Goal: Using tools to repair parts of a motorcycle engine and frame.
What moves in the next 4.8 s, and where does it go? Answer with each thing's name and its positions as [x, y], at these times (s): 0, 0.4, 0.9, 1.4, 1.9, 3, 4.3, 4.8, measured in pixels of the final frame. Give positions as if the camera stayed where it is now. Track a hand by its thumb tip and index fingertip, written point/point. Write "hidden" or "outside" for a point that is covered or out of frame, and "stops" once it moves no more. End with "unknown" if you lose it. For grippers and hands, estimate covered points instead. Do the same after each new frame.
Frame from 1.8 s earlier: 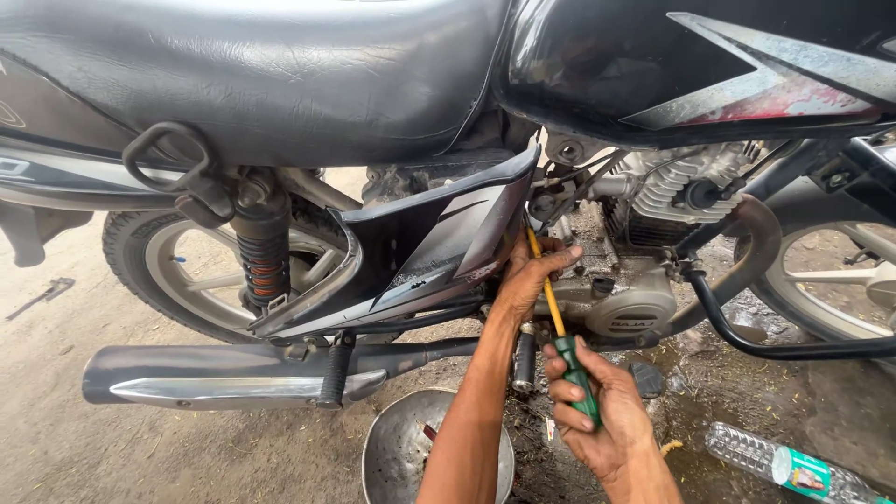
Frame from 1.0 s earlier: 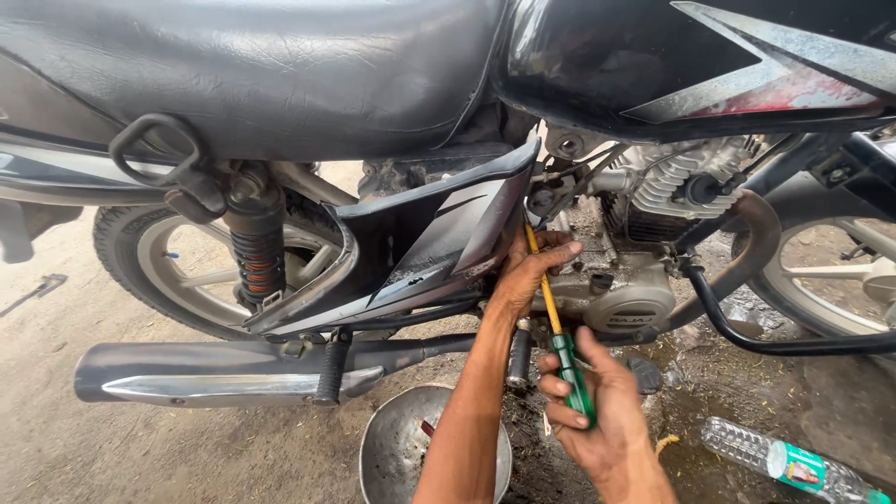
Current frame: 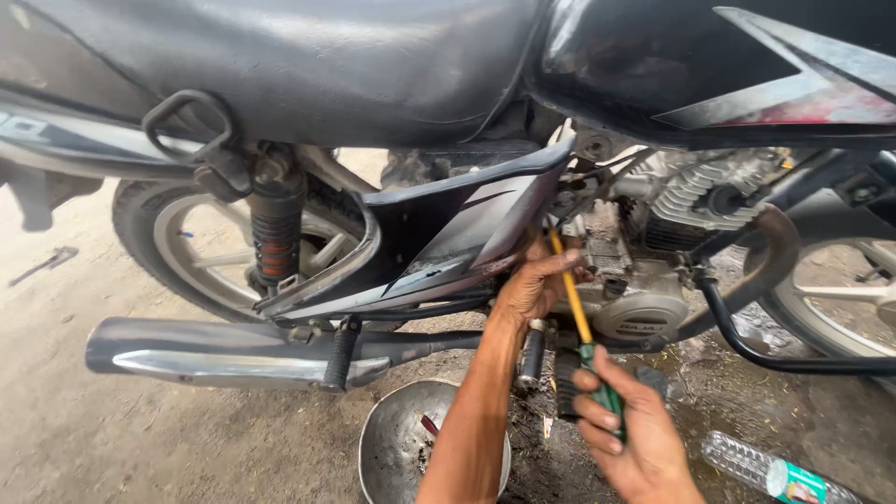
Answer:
yellow screwdriver with green handle: [581, 325] [590, 311] [596, 312] [621, 282] [627, 275] [586, 308] [575, 307] [571, 283]
left hand: [572, 252]/[565, 225] [582, 269]/[552, 212] [580, 270]/[546, 208] [581, 273]/[540, 212] [585, 281]/[531, 215] [579, 266]/[555, 222] [565, 265]/[565, 254] [563, 252]/[560, 232]
right hand: [599, 350]/[587, 359] [617, 340]/[614, 347] [613, 346]/[616, 351] [651, 321]/[652, 324] [659, 312]/[657, 304] [594, 356]/[598, 329] [583, 357]/[587, 331] [587, 328]/[586, 308]

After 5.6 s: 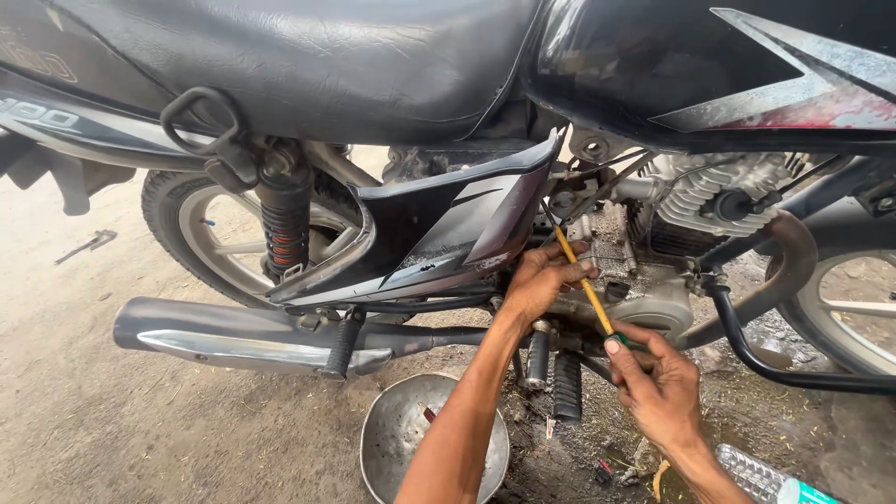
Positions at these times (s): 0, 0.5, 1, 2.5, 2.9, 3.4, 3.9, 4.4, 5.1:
yellow screwdriver with green handle: [591, 294] [588, 293] [583, 295] [584, 286] [605, 285] outside outside outside [722, 465]
left hand: [587, 267]/[585, 251] [585, 263]/[582, 249] [582, 265]/[577, 252] [579, 240]/[581, 233] [577, 234]/[578, 250] [608, 362]/[592, 334] [524, 308]/[520, 297] [624, 340]/[619, 325] [616, 330]/[620, 312]
right hand: [610, 350]/[609, 328] [605, 352]/[607, 329] [598, 350]/[598, 329] [592, 324]/[583, 310] [615, 313]/[605, 308] outside outside outside/[681, 493] outside

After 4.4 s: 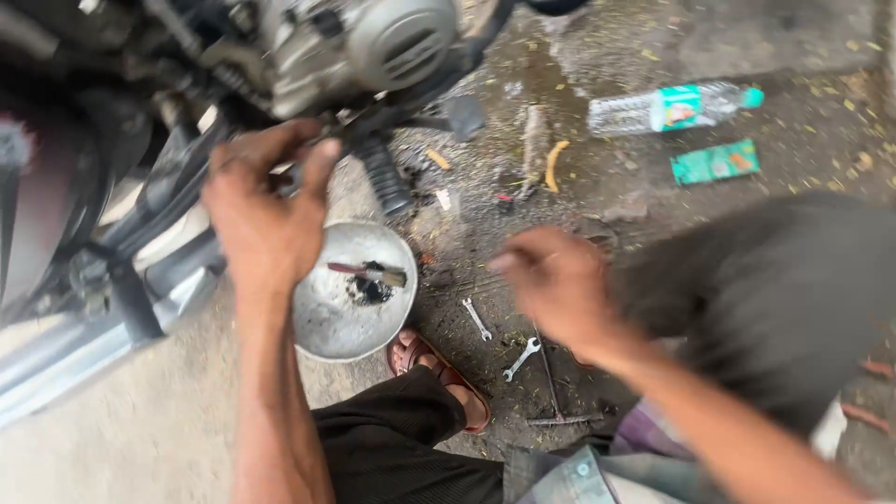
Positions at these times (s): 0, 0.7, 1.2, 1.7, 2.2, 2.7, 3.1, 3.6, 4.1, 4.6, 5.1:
yellow screwdriver with green handle: [614, 373] [454, 254] hidden hidden hidden hidden hidden hidden hidden hidden hidden
small steel spanner: [521, 360] [518, 344] [444, 242] outside hidden hidden hidden hidden hidden hidden hidden
small dark metal part: [284, 179] [264, 159] [288, 180] hidden hidden hidden hidden hidden outside outside outside
left hand: [322, 144]/[302, 128] [299, 142]/[282, 111] [325, 161]/[302, 134] unknown
right hand: [520, 272]/[521, 232] [480, 333]/[491, 324] unknown

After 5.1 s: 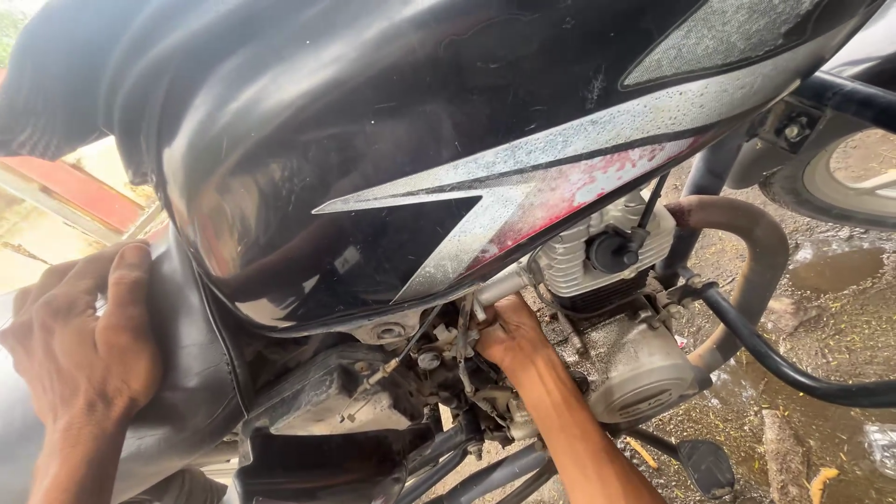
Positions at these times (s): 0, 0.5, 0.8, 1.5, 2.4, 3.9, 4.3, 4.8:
small dark metal part: [99, 304] [96, 309] [107, 318] [102, 319] [82, 319] [57, 315] [52, 316] [60, 320]
left hand: [134, 251]/[128, 250] [125, 256]/[124, 250] [138, 268]/[135, 262] [130, 267]/[128, 263] [111, 265]/[120, 270] [68, 286]/[64, 294] [66, 287]/[62, 295] [80, 286]/[68, 296]
right hand: [475, 279]/[475, 279] [470, 301]/[467, 294] [485, 281]/[482, 291] [483, 292]/[490, 291] [508, 305]/[500, 304] [488, 262]/[470, 265] [481, 267]/[467, 268] [480, 261]/[468, 268]

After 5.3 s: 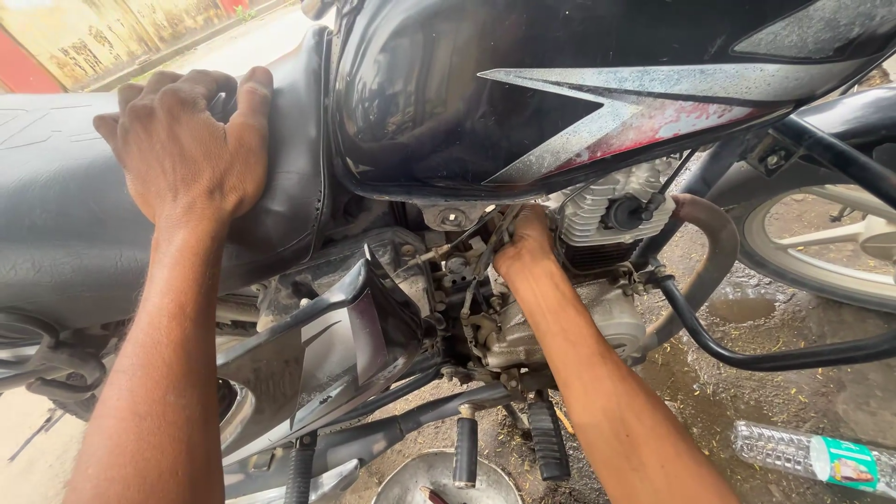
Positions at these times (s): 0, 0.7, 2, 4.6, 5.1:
right hand: [518, 197]/[502, 198] [523, 203]/[511, 201] [540, 273]/[530, 268] [467, 355]/[457, 348] [484, 270]/[476, 265]

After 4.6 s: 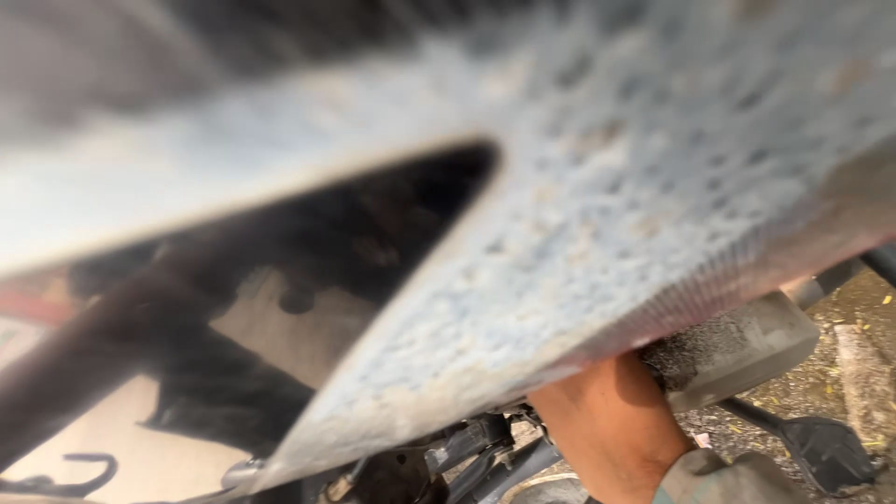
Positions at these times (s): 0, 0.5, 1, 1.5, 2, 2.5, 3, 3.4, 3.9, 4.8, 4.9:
grimy metal carburetor: [466, 293] [466, 293] [466, 293] [466, 293] [464, 297] [454, 295] [461, 302] [465, 293] [478, 289] [489, 308] [486, 321]
right hand: [489, 337]/[479, 327] [490, 247]/[482, 238] [551, 259]/[540, 245] [520, 266]/[500, 220] [512, 276]/[482, 257] [494, 265]/[471, 276] [506, 280]/[489, 244] [500, 271]/[489, 232] [520, 268]/[512, 241] [545, 299]/[533, 279] [583, 305]/[544, 284]

